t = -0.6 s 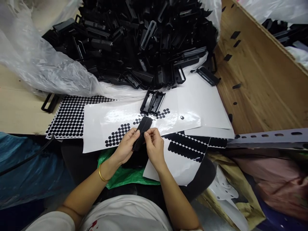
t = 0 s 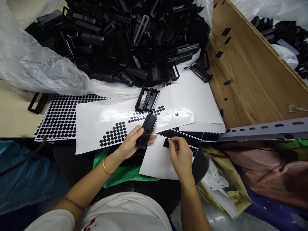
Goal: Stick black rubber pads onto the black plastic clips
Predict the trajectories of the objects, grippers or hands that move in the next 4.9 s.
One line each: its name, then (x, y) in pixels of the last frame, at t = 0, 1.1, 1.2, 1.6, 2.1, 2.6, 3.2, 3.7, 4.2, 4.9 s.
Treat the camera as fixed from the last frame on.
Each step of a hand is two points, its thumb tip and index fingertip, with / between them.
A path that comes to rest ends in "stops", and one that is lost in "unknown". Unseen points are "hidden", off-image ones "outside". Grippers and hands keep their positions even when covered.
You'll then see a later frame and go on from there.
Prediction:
black plastic clip: (147, 131) (148, 132) (148, 132) (147, 131) (146, 131) (140, 141) (125, 158) (125, 158) hidden hidden
black plastic clip: (141, 99) (141, 99) (141, 99) (141, 99) (141, 99) (141, 99) (138, 98) (134, 119) (142, 131) (140, 132)
oblong black rubber pad: (167, 142) (150, 131) (150, 131) (149, 130) (148, 130) (143, 140) hidden hidden hidden hidden
left hand: (145, 127)/(148, 130) (148, 133)/(151, 126) (147, 133)/(151, 126) (146, 134)/(149, 124) (149, 141)/(149, 125) (139, 152)/(145, 138) (139, 101)/(135, 106) (133, 117)/(133, 116) (141, 128)/(142, 128) (141, 129)/(140, 129)
right hand: (171, 140)/(169, 142) (150, 135)/(152, 140) (149, 135)/(152, 139) (148, 134)/(150, 138) (149, 134)/(149, 138) (163, 134)/(166, 135) (127, 137)/(127, 139) (132, 134)/(134, 138) (145, 129)/(146, 133) (145, 129)/(145, 133)

